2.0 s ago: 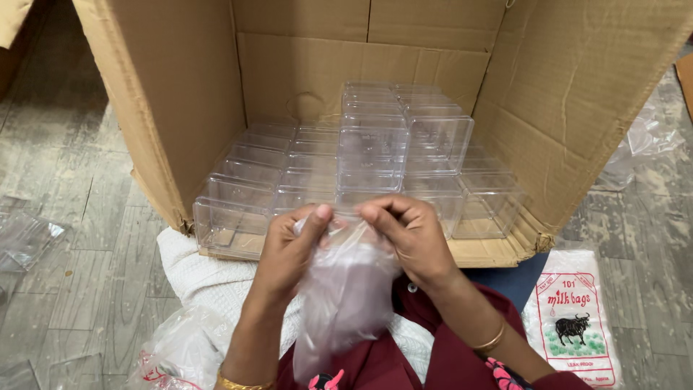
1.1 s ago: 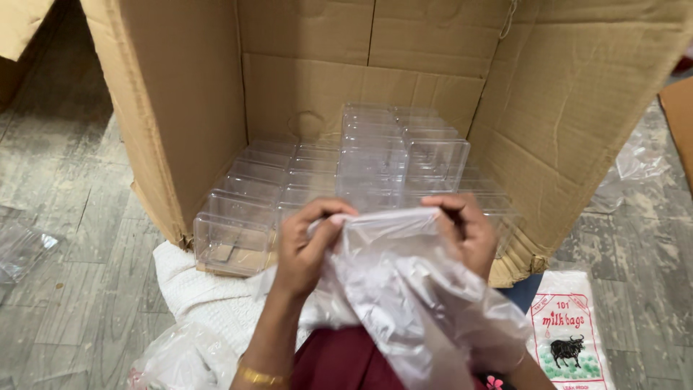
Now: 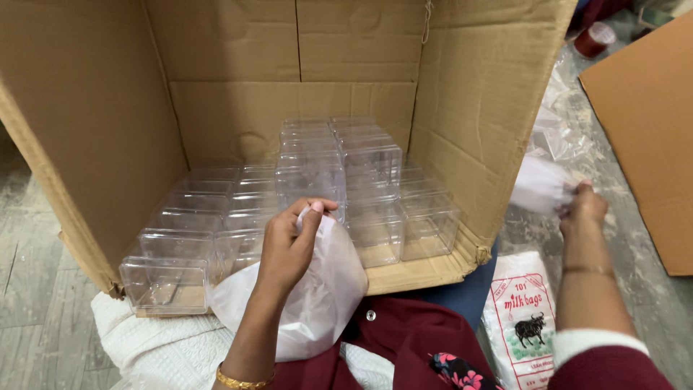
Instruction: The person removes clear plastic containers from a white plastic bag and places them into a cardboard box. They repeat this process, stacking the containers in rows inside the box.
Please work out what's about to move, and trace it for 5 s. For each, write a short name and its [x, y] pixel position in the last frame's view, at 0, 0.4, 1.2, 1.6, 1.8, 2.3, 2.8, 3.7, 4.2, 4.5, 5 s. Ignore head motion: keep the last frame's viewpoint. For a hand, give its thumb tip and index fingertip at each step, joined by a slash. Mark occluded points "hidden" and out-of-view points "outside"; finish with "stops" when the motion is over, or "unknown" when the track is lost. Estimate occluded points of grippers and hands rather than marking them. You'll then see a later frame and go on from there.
bunch of white plastic bags: [301, 292] [302, 294] [283, 323] [262, 332] [251, 334] [250, 333] [261, 342] [231, 334] [225, 301] [298, 290] [305, 289]
thin clear plastic bag: [539, 186] [537, 159] hidden hidden hidden hidden hidden hidden hidden hidden hidden
thin clear plastic bag: hidden hidden [306, 312] [278, 330] [260, 334] [258, 333] [255, 333] [268, 282] [318, 289] [456, 234] [562, 152]
left hand: [320, 205]/[334, 207] [318, 205]/[341, 213] [309, 233]/[316, 236] [266, 245]/[277, 243] [238, 247]/[263, 241] [229, 243]/[264, 237] [219, 257]/[241, 275] [233, 246]/[240, 221] [298, 193]/[299, 186] [338, 208]/[335, 185] [320, 201]/[341, 205]
right hand: [588, 165]/[578, 170] [570, 139]/[565, 125] [341, 231]/[336, 226] [309, 243]/[309, 246] [287, 237]/[283, 233] [282, 249]/[274, 238] [297, 242]/[294, 270] [349, 216]/[342, 199] [359, 223]/[325, 238] [530, 202]/[480, 198] [607, 129]/[593, 123]

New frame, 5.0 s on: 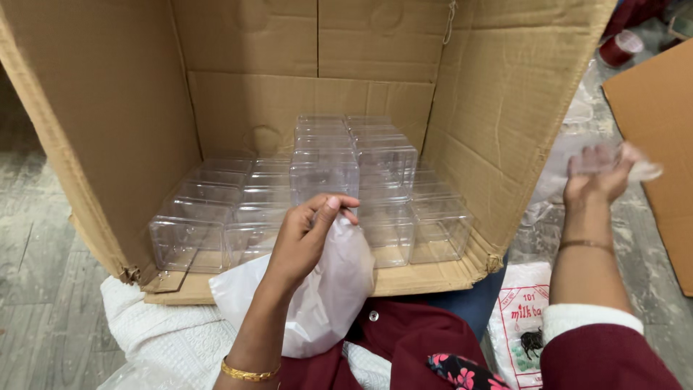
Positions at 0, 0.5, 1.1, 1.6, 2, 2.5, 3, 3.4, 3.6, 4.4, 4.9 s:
bunch of white plastic bags: [316, 287] [311, 300] [296, 313] [274, 296] [296, 311] [289, 320] [305, 295] [306, 294] [280, 285] [309, 315] [310, 323]
thin clear plastic bag: [585, 163] [573, 134] hidden hidden hidden hidden hidden hidden hidden hidden hidden
thin clear plastic bag: hidden hidden [321, 284] [312, 241] [306, 240] [344, 272] [559, 205] [542, 179] stops
thin clear plastic bag: hidden hidden hidden hidden hidden hidden hidden hidden hidden [345, 288] [377, 281]
left hand: [336, 200]/[356, 204] [328, 202]/[349, 206] [333, 226]/[339, 233] [295, 192]/[282, 195] [293, 186]/[304, 184] [316, 194]/[322, 190] [325, 201]/[331, 200] [333, 193]/[335, 194] [352, 201]/[347, 200] [338, 218]/[340, 235] [358, 245]/[347, 245]
right hand: [634, 141]/[619, 134] [362, 240]/[362, 216] [366, 222]/[361, 220] [380, 178]/[372, 174] [381, 181]/[370, 171] [382, 210]/[371, 224] [632, 201]/[607, 189] [592, 129]/[574, 121] [467, 200]/[474, 165] [375, 222]/[373, 219] [441, 239]/[435, 237]

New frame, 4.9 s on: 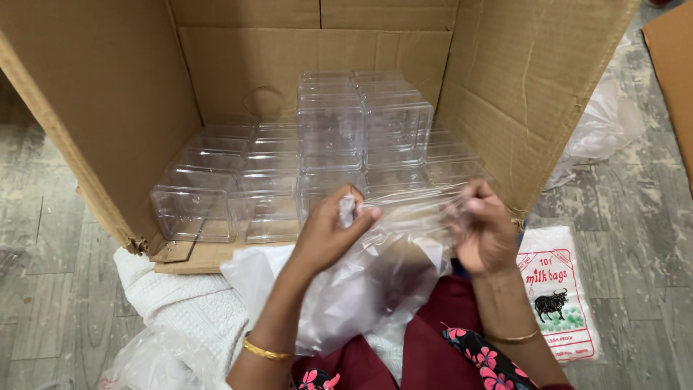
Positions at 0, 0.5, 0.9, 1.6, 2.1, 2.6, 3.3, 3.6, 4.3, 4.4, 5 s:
bunch of white plastic bags: [319, 292] [329, 296] [308, 295] [354, 269] [352, 275] [349, 286] [333, 274] [307, 282] [320, 277] [325, 280] [299, 286]
thin clear plastic bag: [390, 249] [389, 252] [348, 234] [619, 124] [617, 109] [617, 109] [617, 109] [617, 109] hidden hidden hidden
thin clear plastic bag: hidden hidden hidden hidden hidden [411, 265] [428, 235] [375, 242] [681, 126] [643, 100] [608, 112]
thin clear plastic bag: hidden hidden hidden hidden hidden hidden hidden hidden [415, 235] [441, 252] [444, 317]
left hand: [368, 210]/[357, 211] [360, 205]/[370, 196] [308, 182]/[312, 169] [393, 172]/[397, 178] [401, 173]/[412, 183] [414, 197]/[414, 221] [402, 184]/[410, 176] [317, 186]/[324, 180] [369, 188]/[376, 170] [373, 189]/[380, 170] [360, 203]/[376, 180]
right hand: [461, 202]/[455, 201] [451, 213]/[450, 203] [383, 191]/[378, 173] [690, 135]/[678, 132] [443, 209]/[437, 181] [463, 204]/[453, 207] [500, 184]/[500, 175] [395, 183]/[387, 180] outside outside/[688, 103] [379, 222]/[366, 177]

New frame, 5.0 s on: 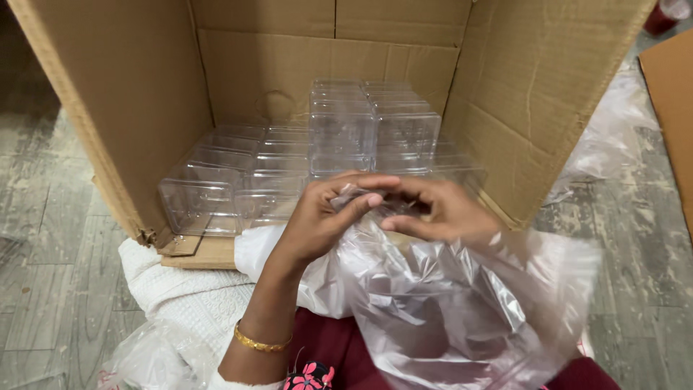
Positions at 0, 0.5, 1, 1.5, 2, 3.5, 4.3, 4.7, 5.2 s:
bunch of white plastic bags: [316, 276] [314, 291] [299, 275] [310, 305] [314, 305] [333, 258] [282, 292] [284, 293] [279, 301]
thin clear plastic bag: [460, 303] [429, 233] [377, 208] [396, 241] [391, 272] [589, 141] hidden hidden hidden
thin clear plastic bag: hidden hidden hidden hidden hidden hidden [301, 254] [301, 244] [290, 230]
left hand: [377, 200]/[393, 180] [340, 205]/[346, 210] [299, 193]/[296, 177] [300, 221]/[310, 217] [330, 206]/[338, 199] [353, 185]/[355, 174] [267, 206]/[263, 210] [264, 196]/[258, 172] [257, 203]/[256, 188]
right hand: [394, 220]/[382, 177] [397, 227]/[410, 196] [365, 207]/[372, 164] [373, 244]/[371, 204] [393, 259]/[376, 237] [386, 203]/[385, 194] [347, 195]/[337, 188] [345, 193]/[325, 174] [345, 202]/[329, 183]

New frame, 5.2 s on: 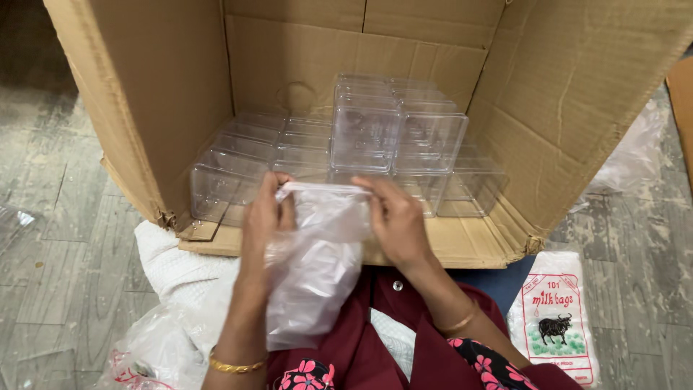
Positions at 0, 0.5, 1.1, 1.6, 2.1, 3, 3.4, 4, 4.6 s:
bunch of white plastic bags: [305, 292] [332, 254] [375, 252] [390, 244] [384, 259] [340, 224] [356, 243] [362, 256] [373, 248]
thin clear plastic bag: [319, 222] [414, 211] [657, 239] [655, 144] hidden hidden hidden hidden hidden
thin clear plastic bag: hidden hidden hidden hidden hidden [441, 175] [422, 181] [483, 271] [643, 144]
left hand: [288, 193]/[288, 177] [365, 140]/[369, 133] [425, 163]/[431, 163] [426, 147]/[431, 168] [447, 182]/[447, 183] [415, 122]/[429, 105] [389, 113]/[403, 108] [425, 157]/[424, 147] [408, 148]/[420, 160]
right hand: [375, 198]/[360, 177] [443, 142]/[439, 137] outside/[680, 223] [652, 170]/[644, 161] [459, 198]/[454, 188] [493, 129]/[476, 103] [468, 113]/[465, 105] [546, 207]/[490, 209] outside

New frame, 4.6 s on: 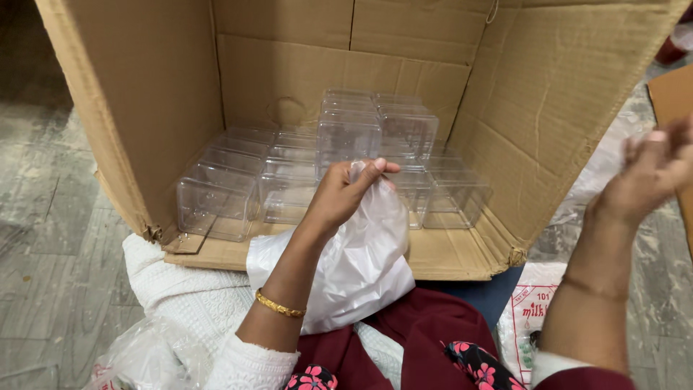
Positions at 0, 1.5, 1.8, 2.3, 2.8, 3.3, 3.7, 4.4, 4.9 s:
bunch of white plastic bags: [349, 260] [310, 249] [314, 276] [277, 260] [367, 262] [376, 266] [339, 284] [324, 279] [331, 289]
thin clear plastic bag: hidden [360, 190] [396, 245] [386, 260] [609, 169] [627, 162] hidden hidden hidden
thin clear plastic bag: hidden hidden hidden hidden hidden hidden [397, 273] [396, 264] [383, 218]
left hand: [381, 163]/[394, 173] [316, 114]/[310, 110] [344, 152]/[352, 156] [388, 159]/[389, 156] [395, 178]/[399, 154] [409, 186]/[417, 167] [395, 213]/[400, 223] [380, 198]/[384, 180] [333, 166]/[339, 160]
right hand: [654, 135]/[659, 124] [389, 131]/[379, 112] [418, 155]/[410, 152] [437, 196]/[402, 192] [622, 174]/[615, 176] [435, 196]/[439, 168] [447, 228]/[432, 230] [451, 226]/[444, 205] [399, 174]/[392, 169]

